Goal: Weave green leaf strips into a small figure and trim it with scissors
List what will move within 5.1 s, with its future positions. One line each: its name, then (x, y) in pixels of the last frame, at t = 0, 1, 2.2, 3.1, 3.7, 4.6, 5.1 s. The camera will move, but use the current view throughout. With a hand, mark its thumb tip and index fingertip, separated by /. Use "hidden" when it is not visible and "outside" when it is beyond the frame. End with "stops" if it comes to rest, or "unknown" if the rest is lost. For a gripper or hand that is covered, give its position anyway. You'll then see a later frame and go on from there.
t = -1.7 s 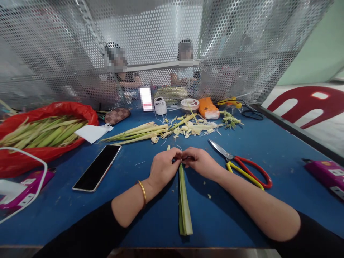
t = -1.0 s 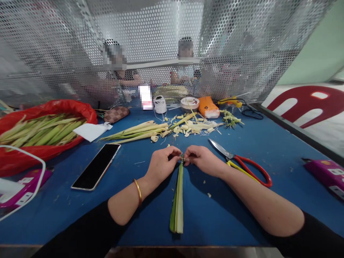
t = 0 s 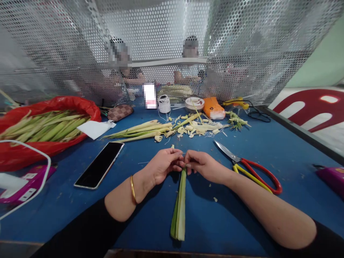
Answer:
tied bunch of green leaf strips: (181, 199) (181, 197) (178, 199) (182, 200) (179, 191) (174, 193) (171, 189)
left hand: (184, 155)/(182, 156) (179, 152)/(181, 156) (181, 158)/(182, 161) (187, 164)/(186, 165) (186, 159)/(181, 159) (182, 158)/(183, 162) (183, 158)/(183, 160)
right hand: (186, 165)/(188, 166) (185, 163)/(186, 165) (187, 164)/(187, 165) (190, 162)/(185, 164) (187, 165)/(189, 170) (188, 160)/(179, 156) (190, 154)/(189, 156)

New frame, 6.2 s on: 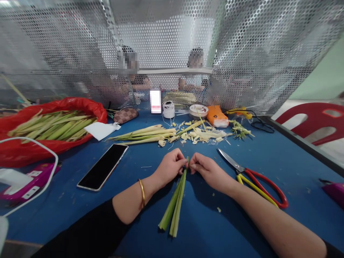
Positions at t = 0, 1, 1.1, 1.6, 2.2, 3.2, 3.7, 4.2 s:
tied bunch of green leaf strips: (178, 196) (170, 181) (166, 173) (176, 150) (162, 166) (168, 169) (170, 171) (171, 172)
scissors with red and yellow handles: (248, 176) (248, 176) (248, 176) (245, 172) (217, 194) (219, 194) (228, 171) (222, 186)
left hand: (189, 161)/(185, 162) (186, 159)/(186, 157) (181, 156)/(182, 153) (175, 153)/(179, 146) (176, 150)/(175, 142) (181, 156)/(178, 146) (179, 149)/(178, 146) (174, 147)/(173, 146)
right hand: (192, 164)/(194, 170) (194, 164)/(193, 167) (200, 170)/(198, 173) (251, 184)/(245, 167) (224, 172)/(198, 189) (210, 168)/(189, 178) (225, 174)/(221, 165) (166, 163)/(174, 167)

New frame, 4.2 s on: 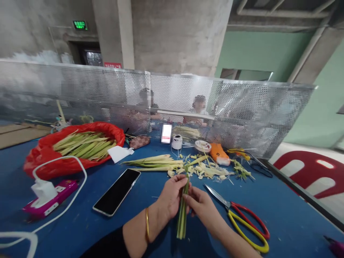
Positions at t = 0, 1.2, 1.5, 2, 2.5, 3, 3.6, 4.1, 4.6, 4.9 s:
tied bunch of green leaf strips: (184, 204) (202, 179) (199, 179) (188, 189) (192, 193) (192, 191) (199, 197) (199, 200) (200, 211) (189, 199)
left hand: (187, 178)/(186, 177) (206, 198)/(205, 203) (195, 183)/(201, 191) (189, 177)/(194, 183) (189, 180)/(194, 183) (188, 176)/(192, 179) (196, 186)/(202, 190) (201, 192)/(202, 190) (208, 201)/(205, 201) (191, 180)/(192, 181)
right hand: (181, 193)/(186, 199) (200, 185)/(207, 192) (202, 188)/(202, 190) (197, 195)/(193, 193) (200, 193)/(198, 195) (209, 184)/(203, 182) (203, 182)/(207, 190) (201, 183)/(210, 194) (201, 196)/(200, 200) (191, 213)/(184, 210)

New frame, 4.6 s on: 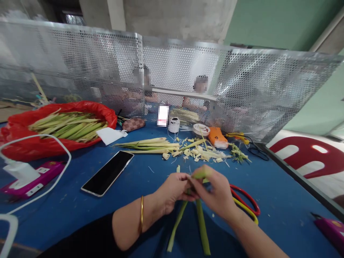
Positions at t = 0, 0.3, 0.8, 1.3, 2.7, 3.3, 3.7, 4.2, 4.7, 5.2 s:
tied bunch of green leaf strips: (192, 193) (182, 181) (181, 177) (179, 176) (191, 174) (194, 177) (193, 178) (185, 170) (196, 176) (197, 171)
left hand: (201, 184)/(199, 183) (185, 163)/(186, 164) (181, 159)/(180, 159) (184, 160)/(185, 162) (192, 170)/(192, 169) (193, 172)/(193, 167) (195, 166)/(194, 165) (188, 165)/(187, 159) (197, 176)/(197, 169) (199, 178)/(196, 169)
right hand: (194, 179)/(193, 183) (183, 195)/(176, 192) (186, 184)/(185, 187) (187, 184)/(180, 175) (197, 171)/(196, 176) (194, 167)/(198, 175) (195, 167)/(196, 175) (192, 172)/(194, 173) (196, 170)/(196, 172) (195, 168)/(202, 174)

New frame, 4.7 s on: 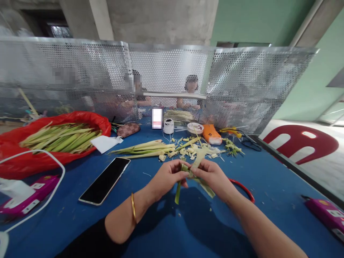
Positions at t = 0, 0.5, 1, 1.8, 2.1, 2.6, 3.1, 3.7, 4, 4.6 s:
tied bunch of green leaf strips: (190, 174) (191, 169) (183, 167) (185, 170) (186, 172) (186, 171) (183, 170) (185, 172) (186, 171) (187, 173)
left hand: (191, 174)/(191, 167) (193, 176)/(191, 168) (182, 165)/(177, 160) (185, 170)/(179, 167) (184, 171)/(180, 167) (184, 169)/(180, 166) (183, 171)/(179, 166) (184, 173)/(180, 168) (184, 172)/(180, 167) (189, 173)/(183, 169)
right hand: (189, 169)/(190, 170) (189, 167)/(196, 172) (192, 172)/(185, 169) (192, 169)/(195, 178) (194, 174)/(195, 180) (194, 174)/(195, 180) (188, 172)/(187, 172) (195, 162)/(188, 156) (191, 165)/(188, 162) (191, 168)/(191, 171)

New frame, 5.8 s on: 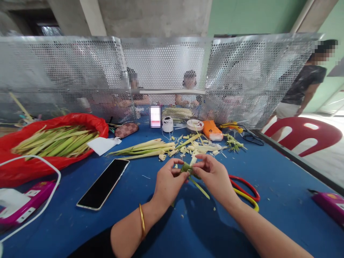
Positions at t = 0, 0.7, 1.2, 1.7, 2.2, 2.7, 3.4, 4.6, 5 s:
tied bunch of green leaf strips: (188, 171) (187, 171) (186, 169) (187, 169) (187, 167) (197, 183) (199, 196) (195, 176) (179, 163)
left hand: (191, 173)/(184, 165) (190, 172)/(183, 164) (190, 171)/(183, 164) (188, 172)/(176, 155) (188, 169)/(185, 164) (199, 187)/(201, 183) (207, 190)/(209, 197) (195, 172)/(200, 173) (184, 162)/(183, 156)
right hand: (193, 166)/(195, 158) (192, 167)/(195, 161) (191, 167)/(192, 164) (190, 168)/(193, 171) (191, 168)/(193, 166) (193, 169)/(194, 172) (191, 166)/(193, 173) (202, 155)/(207, 166) (180, 180)/(180, 180)

